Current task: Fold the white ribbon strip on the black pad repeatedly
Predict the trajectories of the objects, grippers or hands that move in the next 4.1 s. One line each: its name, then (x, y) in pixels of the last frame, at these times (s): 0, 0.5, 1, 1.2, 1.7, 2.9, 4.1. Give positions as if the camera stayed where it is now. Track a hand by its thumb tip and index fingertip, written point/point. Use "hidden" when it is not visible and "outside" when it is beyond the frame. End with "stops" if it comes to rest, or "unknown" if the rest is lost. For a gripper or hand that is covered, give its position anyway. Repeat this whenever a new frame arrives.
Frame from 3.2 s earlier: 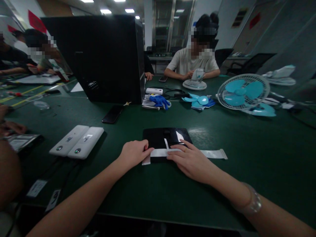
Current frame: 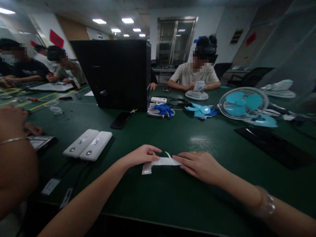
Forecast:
white flat ribbon cable: (184, 162) (188, 169) (189, 170) (189, 171) (190, 175) (186, 162) (202, 152)
glossy black pad: (273, 146) (256, 142) (246, 139) (219, 138) (174, 151) (171, 152) (187, 142)
left hand: (160, 159)/(163, 153) (160, 164)/(161, 164) (161, 167)/(161, 166) (162, 169)/(160, 169) (163, 172)/(162, 170) (161, 159)/(158, 160) (154, 148)/(151, 154)

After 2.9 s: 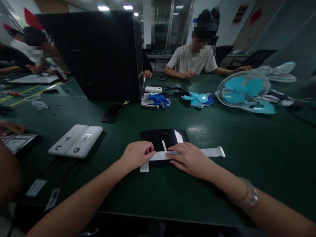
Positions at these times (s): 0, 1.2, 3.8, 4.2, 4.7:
white flat ribbon cable: (181, 154) (198, 143) (183, 162) (185, 162) (186, 164)
glossy black pad: (165, 145) (183, 134) (273, 133) (262, 129) (233, 134)
left hand: (155, 152)/(152, 153) (147, 141)/(144, 147) (155, 158)/(156, 158) (156, 160)/(157, 160) (156, 161)/(158, 161)
right hand: (173, 160)/(165, 155) (188, 147)/(185, 128) (211, 123)/(211, 114) (248, 125)/(256, 122) unknown

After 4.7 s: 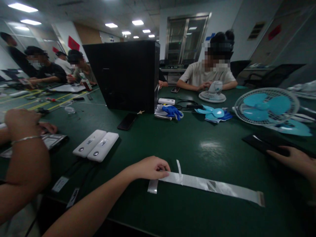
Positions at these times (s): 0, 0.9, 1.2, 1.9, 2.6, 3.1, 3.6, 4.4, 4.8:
white flat ribbon cable: (201, 184) (196, 184) (196, 175) (191, 170) (191, 169) (191, 169) (192, 168) (193, 169) (191, 165)
glossy black pad: (257, 155) (176, 159) stops
left hand: (169, 175)/(170, 176) (169, 176)/(170, 175) (169, 170)/(168, 171) (167, 166)/(164, 165) stops

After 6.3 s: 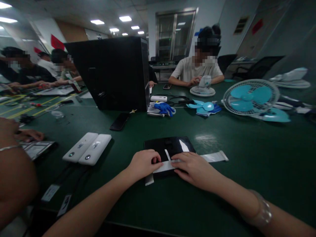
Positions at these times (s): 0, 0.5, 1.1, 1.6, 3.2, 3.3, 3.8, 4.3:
glossy black pad: (169, 153) (169, 153) (169, 153) (169, 153) hidden hidden (278, 146) (278, 146)
left hand: (162, 163)/(159, 163) (163, 164)/(159, 164) (162, 164)/(159, 163) (162, 164)/(158, 164) (158, 151)/(154, 157) stops

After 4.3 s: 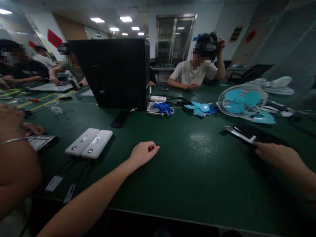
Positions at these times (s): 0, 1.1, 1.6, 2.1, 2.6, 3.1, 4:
white flat ribbon cable: hidden (186, 162) (188, 168) (188, 170) (187, 166) (181, 158) (182, 158)
glossy black pad: (262, 142) (262, 142) (232, 143) (201, 145) (170, 146) (169, 149) (171, 149)
left hand: (159, 147)/(155, 153) (162, 161)/(161, 163) (163, 167)/(163, 168) (165, 170)/(164, 172) (163, 168)/(163, 167) (162, 160)/(161, 160) (158, 146)/(151, 151)

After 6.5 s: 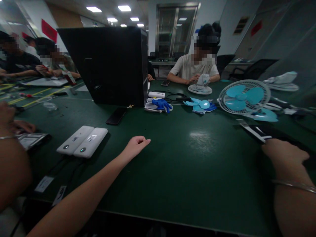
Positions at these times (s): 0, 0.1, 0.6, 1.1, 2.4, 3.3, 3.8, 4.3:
white flat ribbon cable: hidden (274, 145) (231, 128) (182, 151) (180, 154) (178, 154) (177, 156) (177, 157)
glossy black pad: (276, 142) (276, 142) (276, 142) (276, 142) (181, 135) (163, 149) stops
left hand: (150, 140)/(144, 146) (150, 140)/(144, 147) (149, 136)/(153, 140) (159, 159)/(160, 156) (156, 160)/(149, 162) (155, 153)/(153, 154) (154, 155)/(150, 154) (155, 155)/(150, 153)

